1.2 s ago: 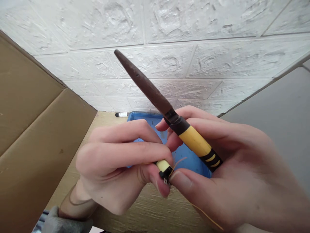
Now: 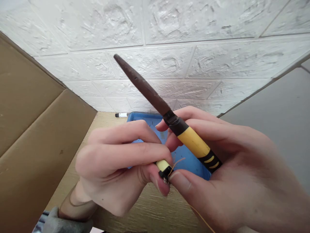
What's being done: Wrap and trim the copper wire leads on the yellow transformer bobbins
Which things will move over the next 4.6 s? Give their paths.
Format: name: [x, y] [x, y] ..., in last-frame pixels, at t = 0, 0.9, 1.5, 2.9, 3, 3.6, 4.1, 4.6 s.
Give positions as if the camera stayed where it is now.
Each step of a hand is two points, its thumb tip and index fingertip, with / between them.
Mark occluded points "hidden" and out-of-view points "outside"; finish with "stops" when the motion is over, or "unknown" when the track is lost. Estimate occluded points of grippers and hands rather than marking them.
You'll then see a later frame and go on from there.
long-nose pliers with yellow and black handles: [170, 118] [170, 120] [170, 120] [183, 113] [182, 113] [182, 108] [196, 99] [191, 110]
yellow transformer bobbin with copper leads: [164, 169] [166, 173] [163, 170] [173, 164] [173, 165] [170, 139] [171, 153] [170, 150]
left hand: [191, 186]/[172, 172] [181, 163]/[175, 171] [172, 166]/[174, 171] unknown
right hand: [154, 166]/[162, 173] [148, 172]/[162, 173] [140, 167]/[153, 157] [165, 166]/[181, 166] [166, 168]/[186, 170] [160, 147]/[174, 151] [170, 141]/[175, 153] [173, 141]/[181, 163]

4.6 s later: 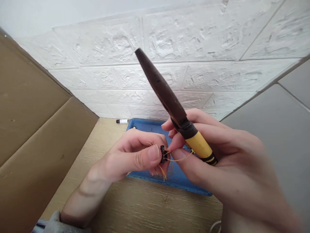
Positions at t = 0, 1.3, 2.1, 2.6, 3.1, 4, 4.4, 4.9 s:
long-nose pliers with yellow and black handles: [181, 121] hidden [192, 121] [187, 122] [207, 106] [195, 132] [196, 134] [189, 144]
yellow transformer bobbin with copper leads: [164, 154] hidden [159, 159] [160, 163] [163, 160] [168, 154] [169, 155] [172, 160]

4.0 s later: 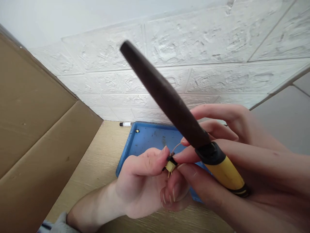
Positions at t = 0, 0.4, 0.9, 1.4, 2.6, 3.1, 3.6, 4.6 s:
long-nose pliers with yellow and black handles: [200, 141] [201, 144] [193, 154] [200, 151] hidden [211, 162] [210, 152] [199, 140]
yellow transformer bobbin with copper leads: [170, 165] [172, 166] [174, 172] [173, 172] hidden hidden [169, 192] [170, 171]
right hand: [163, 166]/[167, 162] [159, 163]/[159, 158] [164, 163]/[161, 156] [187, 170]/[188, 190] unknown

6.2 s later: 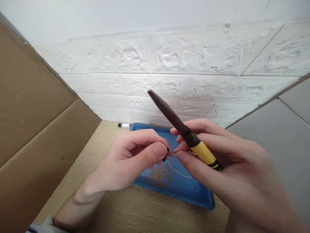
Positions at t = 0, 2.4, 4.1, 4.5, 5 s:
long-nose pliers with yellow and black handles: [188, 135] [185, 152] hidden [196, 128] [185, 133]
yellow transformer bobbin with copper leads: [166, 154] [131, 141] [136, 154] [151, 156] [155, 155]
left hand: [178, 146]/[170, 162] [142, 143]/[136, 151] [160, 168]/[147, 168] [177, 177]/[159, 170] [172, 167]/[165, 172]
right hand: [166, 150]/[169, 154] [190, 161]/[188, 164] unknown

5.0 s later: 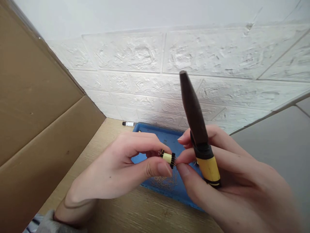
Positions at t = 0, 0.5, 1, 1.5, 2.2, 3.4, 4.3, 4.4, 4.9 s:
long-nose pliers with yellow and black handles: [201, 137] [204, 136] [221, 127] [256, 125] [236, 146] [227, 161] [221, 151] [221, 151] [222, 160]
yellow transformer bobbin with copper leads: [168, 158] [172, 163] [177, 182] [179, 155] [187, 161] [184, 162] [185, 159] [185, 159] [184, 161]
left hand: [187, 172]/[178, 176] [190, 165]/[166, 184] [178, 169]/[150, 206] [195, 144]/[181, 174] [209, 152]/[194, 175] [203, 154]/[189, 179] [208, 157]/[184, 172] [210, 158]/[184, 176] [200, 155]/[186, 177]
right hand: [159, 154]/[167, 149] [162, 151]/[171, 148] [170, 153]/[169, 159] [188, 151]/[185, 152] [192, 160]/[191, 167] [195, 162]/[192, 173] [190, 159]/[196, 170] [181, 158]/[191, 165] [167, 153]/[177, 150]

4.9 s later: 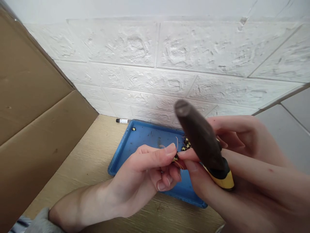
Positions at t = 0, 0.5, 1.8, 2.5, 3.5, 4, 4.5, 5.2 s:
long-nose pliers with yellow and black handles: [211, 155] [219, 126] [203, 132] [190, 147] [187, 145] [187, 149] [187, 142] [205, 133]
yellow transformer bobbin with copper leads: [175, 157] [181, 183] [178, 163] [135, 139] [130, 130] [131, 134] [130, 133] [129, 133]
left hand: [190, 150]/[176, 173] [193, 171]/[179, 209] [204, 155]/[175, 182] [149, 126]/[122, 161] [144, 109]/[126, 150] [151, 125]/[135, 158] unknown
right hand: [158, 149]/[168, 146] [165, 148]/[171, 142] [192, 151]/[188, 167] [191, 155]/[195, 166] [189, 157]/[187, 168] [186, 161]/[194, 172] [190, 144]/[197, 164] [201, 141]/[209, 162]

